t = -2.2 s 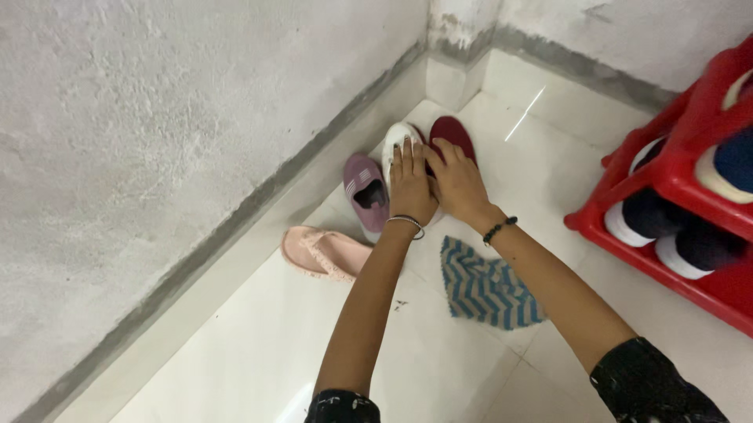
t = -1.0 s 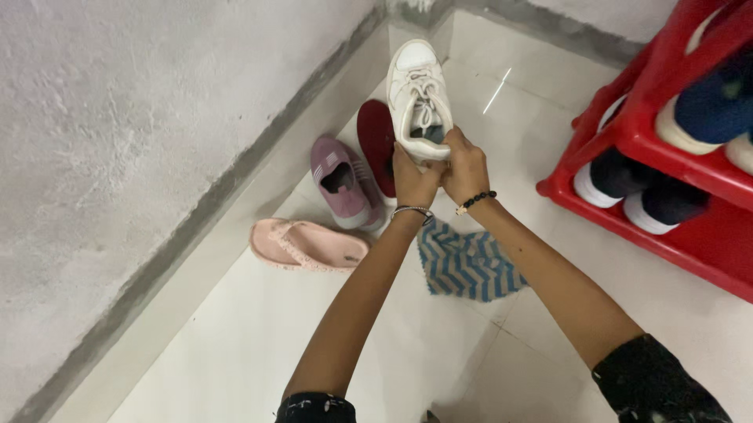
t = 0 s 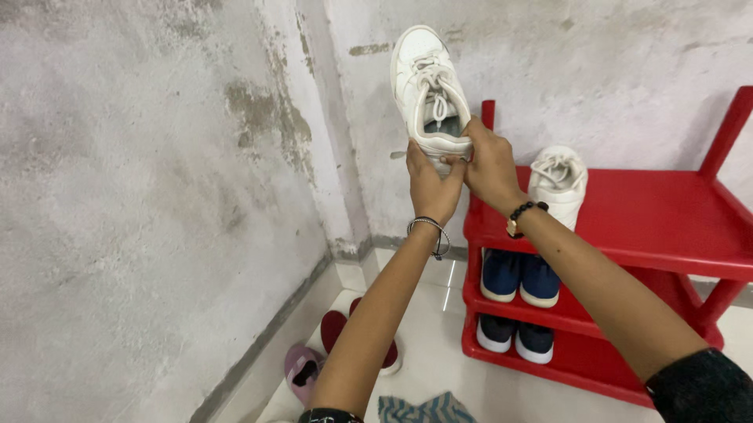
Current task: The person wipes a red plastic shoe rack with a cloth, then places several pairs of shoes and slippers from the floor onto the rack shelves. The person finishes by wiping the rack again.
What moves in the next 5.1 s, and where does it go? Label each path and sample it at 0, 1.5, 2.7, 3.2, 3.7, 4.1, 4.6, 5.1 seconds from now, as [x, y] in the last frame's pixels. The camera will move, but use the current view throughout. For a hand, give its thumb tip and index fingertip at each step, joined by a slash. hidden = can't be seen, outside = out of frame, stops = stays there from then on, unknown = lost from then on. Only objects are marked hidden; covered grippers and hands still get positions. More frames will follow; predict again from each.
white lace-up sneaker: [431, 96] [531, 150] [515, 176] [513, 182] [523, 188] stops
white lace-up sneaker: [557, 186] [557, 186] [572, 185] [565, 185] [574, 195] stops
left hand: [462, 160]/[410, 139] [531, 185]/[510, 153] [520, 219]/[499, 174] [516, 215]/[510, 169] [510, 223]/[498, 177] [413, 279]/[407, 247] [359, 358]/[348, 331] [368, 391]/[354, 367]
right hand: [444, 155]/[466, 137] [535, 167]/[559, 162] [568, 209]/[589, 190] [561, 213]/[583, 193] [527, 216]/[540, 180] [419, 275]/[412, 247] [359, 356]/[350, 330] [363, 386]/[360, 360]

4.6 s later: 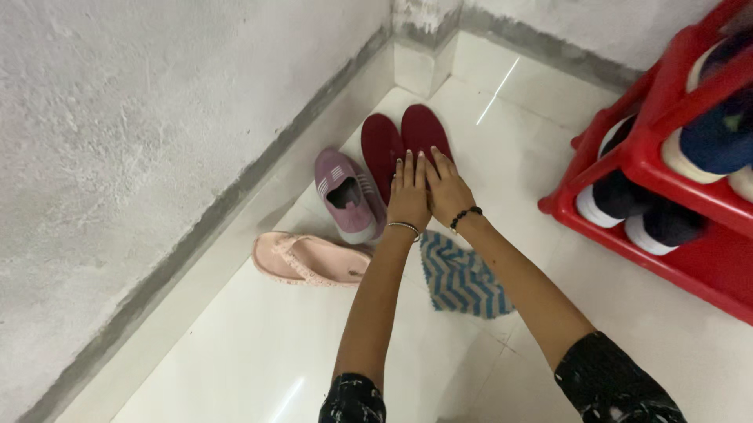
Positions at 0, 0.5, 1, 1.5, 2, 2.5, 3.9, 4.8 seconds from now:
maroon slip-on shoe: [381, 153] [391, 153] [394, 147] outside hidden hidden outside hidden
left hand: [424, 191]/[419, 154] [414, 219]/[403, 189] [422, 206]/[397, 180] [523, 103]/[490, 48] unknown
right hand: [427, 191]/[424, 155] [410, 213]/[414, 185] [414, 194]/[422, 189] [524, 82]/[539, 76] unknown

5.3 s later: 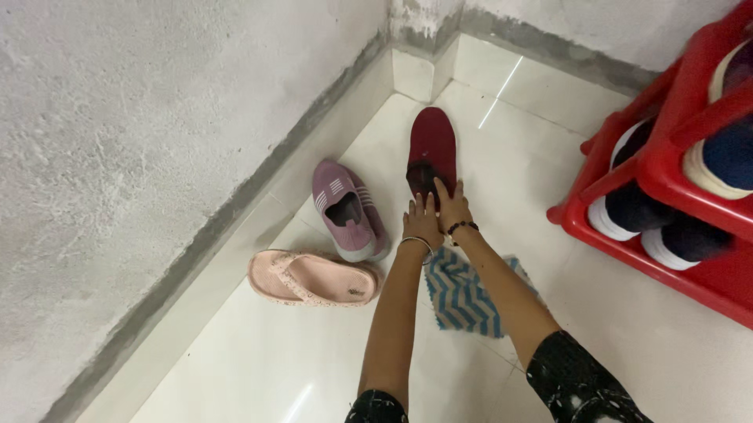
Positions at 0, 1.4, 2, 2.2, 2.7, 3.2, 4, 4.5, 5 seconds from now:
maroon slip-on shoe: [431, 159] outside hidden hidden hidden hidden hidden hidden hidden
left hand: [441, 232]/[429, 193] outside unknown
right hand: [435, 217]/[438, 177] outside unknown

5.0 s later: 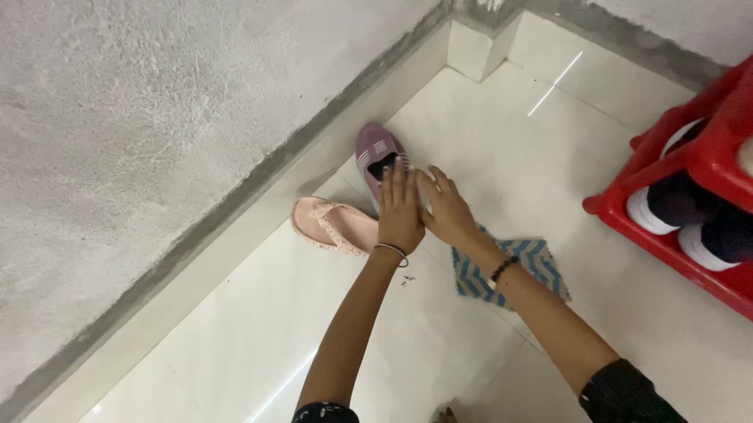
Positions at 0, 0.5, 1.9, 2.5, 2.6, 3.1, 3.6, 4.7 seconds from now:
purple shoe with white stripes: [381, 160] [386, 166] outside outside outside outside outside outside
left hand: [415, 211]/[411, 167] [407, 226]/[390, 192] outside outside outside outside [606, 246]/[620, 192] [423, 236]/[421, 203]
right hand: [421, 209]/[421, 171] [404, 205]/[409, 191] outside outside outside outside [630, 246]/[651, 200] [429, 217]/[433, 205]

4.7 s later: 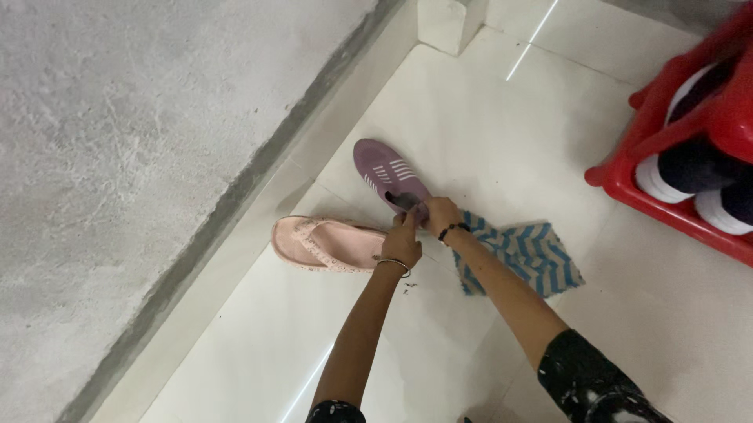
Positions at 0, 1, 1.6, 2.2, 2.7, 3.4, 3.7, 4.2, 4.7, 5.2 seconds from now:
purple shoe with white stripes: [392, 179] outside outside outside outside stops
pink flip-flop: [331, 243] [331, 243] [331, 243] [331, 243] [331, 243] [331, 243] [327, 238] [367, 215] [535, 157] outside
left hand: [419, 243]/[412, 207] outside outside outside [740, 289]/outside [398, 281]/[380, 245] [366, 283]/[333, 262] [403, 267]/[381, 246] [572, 264]/[578, 227] outside
right hand: [423, 220]/[426, 206] outside outside outside outside [402, 283]/[393, 245] [369, 279]/[365, 234] [402, 256]/[407, 226] [556, 233]/[601, 210] outside

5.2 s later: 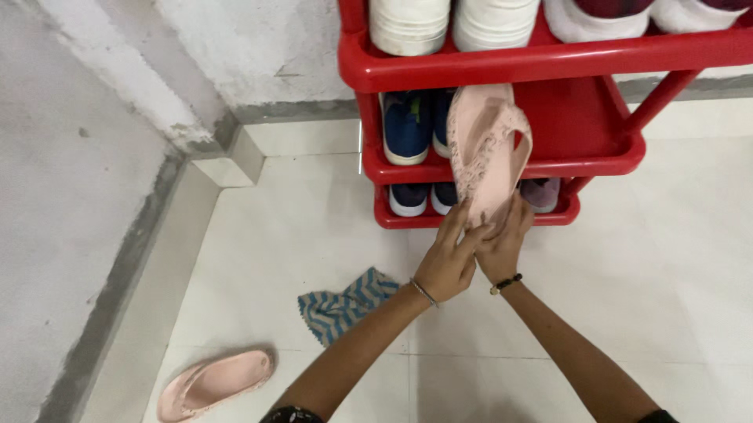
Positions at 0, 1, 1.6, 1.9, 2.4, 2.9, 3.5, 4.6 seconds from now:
pink flip-flop: [486, 155] [521, 124] [523, 121] [523, 121] [523, 121] [523, 121] [523, 121] [512, 129]
pink flip-flop: [215, 384] [215, 384] [215, 384] [215, 384] [226, 372] [283, 349] [375, 246] [575, 127]
left hand: [469, 254]/[488, 222] [514, 180]/[513, 126] [295, 303]/[266, 272] [264, 386]/[225, 367] [273, 400]/[237, 401] [273, 396]/[268, 397] [380, 303]/[366, 289] [559, 156]/[539, 124]
right hand: [469, 220]/[517, 188] [510, 143]/[541, 108] [295, 300]/[271, 271] [252, 387]/[221, 360] [230, 400]/[215, 363] [278, 382]/[276, 363] [415, 283]/[406, 264] [621, 142]/[646, 118]

